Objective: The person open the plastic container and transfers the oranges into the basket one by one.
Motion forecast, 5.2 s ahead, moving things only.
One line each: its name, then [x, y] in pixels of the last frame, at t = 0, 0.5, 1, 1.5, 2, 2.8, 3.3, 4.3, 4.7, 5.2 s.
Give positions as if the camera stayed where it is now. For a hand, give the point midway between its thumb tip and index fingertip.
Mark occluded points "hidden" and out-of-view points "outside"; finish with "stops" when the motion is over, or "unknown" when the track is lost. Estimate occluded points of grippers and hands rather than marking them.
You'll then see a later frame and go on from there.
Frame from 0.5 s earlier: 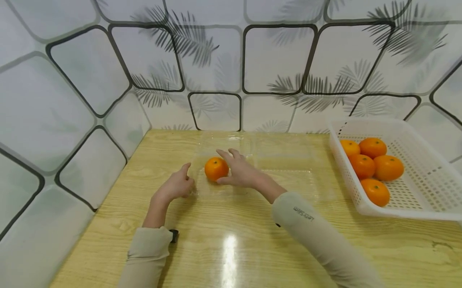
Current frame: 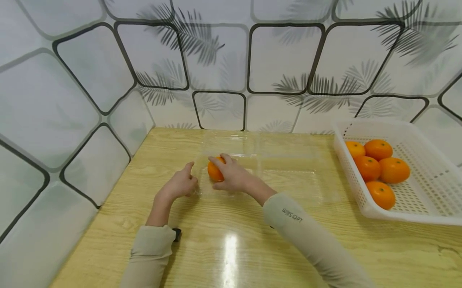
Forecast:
orange: [219, 169] [219, 169] [220, 170] [223, 159] [235, 162] [267, 165] [283, 160] [316, 151] [336, 148] [362, 152]
right hand: [211, 171] [212, 172] [214, 171] [218, 162] [230, 165] [261, 168] [277, 161] [313, 148] [335, 144] [360, 144]

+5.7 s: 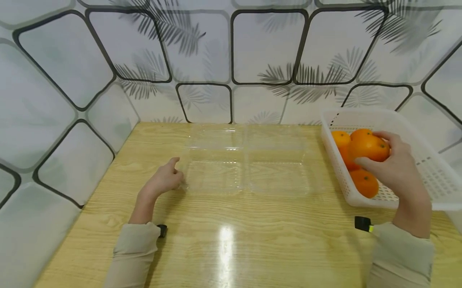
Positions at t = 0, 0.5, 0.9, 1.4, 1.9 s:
orange: [369, 150] [380, 168] [393, 171] [394, 178] [390, 181]
right hand: [364, 145] [377, 165] [389, 168] [393, 177] [387, 181]

